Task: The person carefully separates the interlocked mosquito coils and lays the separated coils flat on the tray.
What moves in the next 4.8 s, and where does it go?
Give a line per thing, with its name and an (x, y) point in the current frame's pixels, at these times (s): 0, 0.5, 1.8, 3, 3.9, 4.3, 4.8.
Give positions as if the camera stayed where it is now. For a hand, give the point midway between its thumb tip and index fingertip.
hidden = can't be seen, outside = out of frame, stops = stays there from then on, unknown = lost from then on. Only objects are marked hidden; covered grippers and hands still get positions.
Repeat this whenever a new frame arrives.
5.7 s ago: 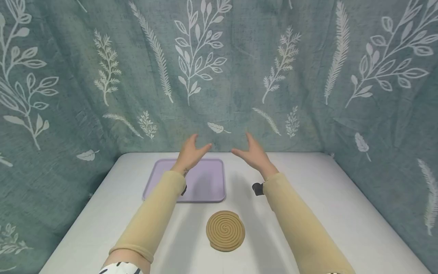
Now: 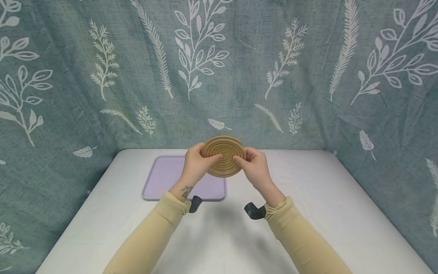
tan spiral mosquito coil: (225, 157) (225, 157) (228, 164) (229, 161) (232, 157) stops

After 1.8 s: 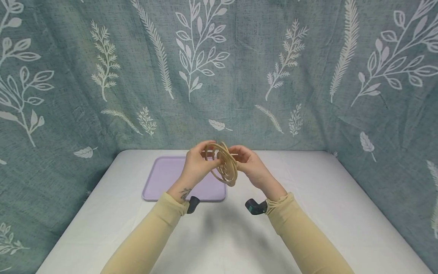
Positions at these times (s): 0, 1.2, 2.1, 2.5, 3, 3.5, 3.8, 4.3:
tan spiral mosquito coil: (220, 161) (221, 161) (221, 159) (221, 157) (221, 157) (219, 159) (219, 157) (217, 149)
tan spiral mosquito coil: (229, 164) (230, 162) (233, 158) (235, 156) (235, 156) (236, 158) (237, 157) (238, 149)
left hand: (225, 151) (222, 152) (218, 154) (218, 152) (217, 152) (217, 153) (216, 151) (213, 147)
right hand: (231, 156) (235, 156) (243, 154) (244, 151) (243, 151) (244, 155) (244, 151) (247, 146)

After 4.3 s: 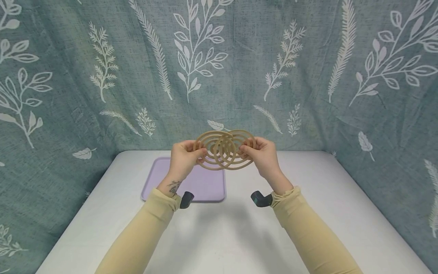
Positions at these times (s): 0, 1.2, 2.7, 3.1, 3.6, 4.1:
tan spiral mosquito coil: (216, 150) (208, 146) (169, 132) (145, 129) (135, 129) (144, 130)
tan spiral mosquito coil: (237, 149) (239, 145) (282, 129) (309, 127) (318, 127) (314, 127)
left hand: (212, 147) (206, 144) (166, 132) (143, 130) (134, 130) (144, 132)
right hand: (245, 146) (252, 140) (296, 127) (322, 126) (333, 127) (327, 127)

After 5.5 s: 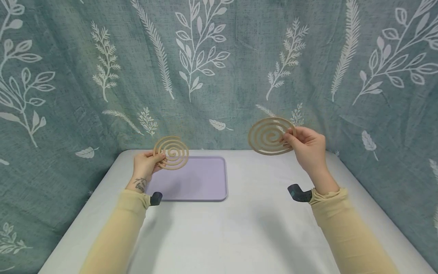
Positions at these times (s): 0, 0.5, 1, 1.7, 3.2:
tan spiral mosquito coil: (171, 153) (168, 177) (169, 180) stops
tan spiral mosquito coil: (272, 136) (274, 140) (276, 140) (268, 135) (204, 181)
left hand: (171, 152) (168, 173) (167, 180) (179, 161) (237, 220)
right hand: (287, 133) (289, 136) (291, 137) (281, 134) (209, 183)

